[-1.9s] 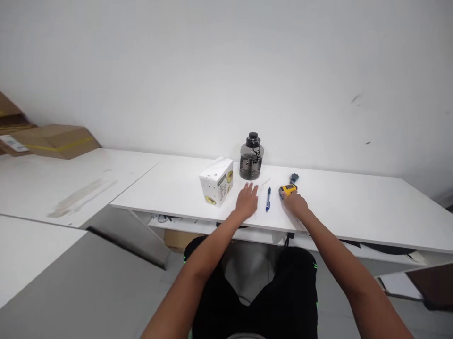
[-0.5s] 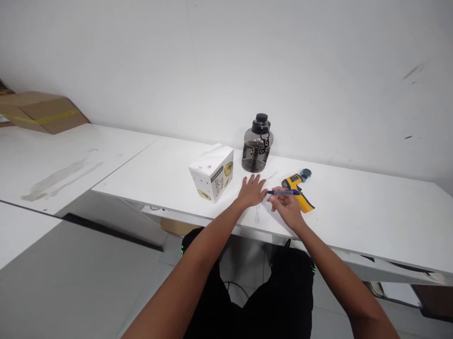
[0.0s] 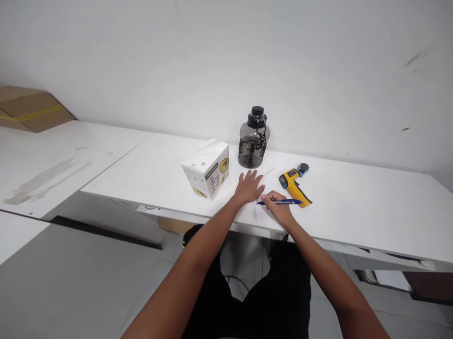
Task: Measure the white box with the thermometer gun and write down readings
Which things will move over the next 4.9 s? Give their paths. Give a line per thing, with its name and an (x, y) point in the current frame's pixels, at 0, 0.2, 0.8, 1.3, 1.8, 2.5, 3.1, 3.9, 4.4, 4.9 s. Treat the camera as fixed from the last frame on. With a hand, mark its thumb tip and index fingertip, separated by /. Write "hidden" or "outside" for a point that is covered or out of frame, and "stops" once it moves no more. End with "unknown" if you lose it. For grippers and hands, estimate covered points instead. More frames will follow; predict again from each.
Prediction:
blue ballpoint pen: (280, 202) (277, 199) (275, 200) (276, 198) (275, 198) (276, 199) (280, 200) (267, 194) (255, 185) (260, 181)
right hand: (262, 194)/(266, 205) (260, 194)/(266, 204) (259, 196)/(260, 204) (260, 196)/(262, 205) (259, 196)/(263, 205) (260, 195)/(265, 205) (266, 191)/(265, 200) (277, 187)/(274, 179) (270, 188)/(266, 185) (284, 191)/(293, 182)

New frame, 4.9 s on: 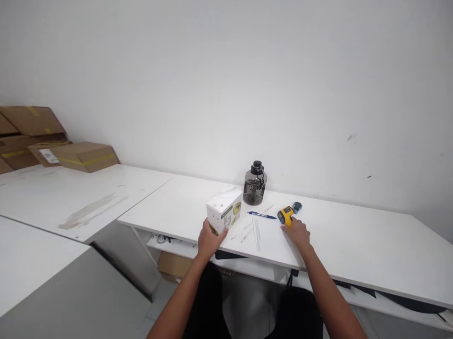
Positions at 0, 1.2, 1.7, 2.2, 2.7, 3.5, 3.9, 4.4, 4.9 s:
yellow thermometer gun: (289, 218) (279, 266) (279, 259) (275, 249) (293, 244) (308, 235) stops
blue ballpoint pen: (262, 215) (262, 215) (262, 215) (262, 215) (262, 215) (261, 214) (282, 233) (276, 231) (274, 230)
white printed box: (224, 209) (241, 239) (245, 236) (223, 223) (215, 208) stops
left hand: (225, 228)/(212, 217) (232, 270)/(216, 234) (236, 262)/(219, 232) (223, 242)/(205, 227) (220, 224)/(202, 215) (261, 245)/(259, 229) stops
right hand: (283, 225)/(291, 217) (280, 288)/(277, 278) (275, 279)/(274, 264) (269, 260)/(269, 249) (295, 257)/(298, 244) (277, 219)/(274, 211) (267, 221)/(266, 226) (262, 226)/(265, 236) (261, 227)/(265, 236)

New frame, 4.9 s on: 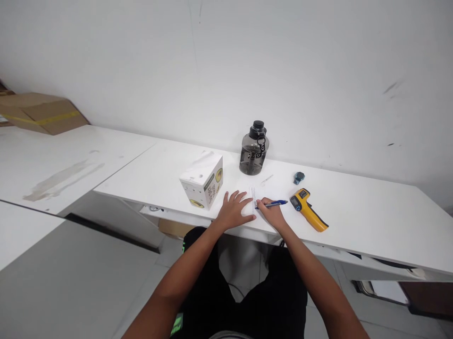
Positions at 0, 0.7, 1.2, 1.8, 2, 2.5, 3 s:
right hand: (258, 201)/(261, 210) (258, 201)/(262, 210) (258, 201)/(262, 210) (258, 200)/(263, 210) (259, 200)/(263, 210) (261, 198)/(261, 207) (266, 194)/(261, 196)

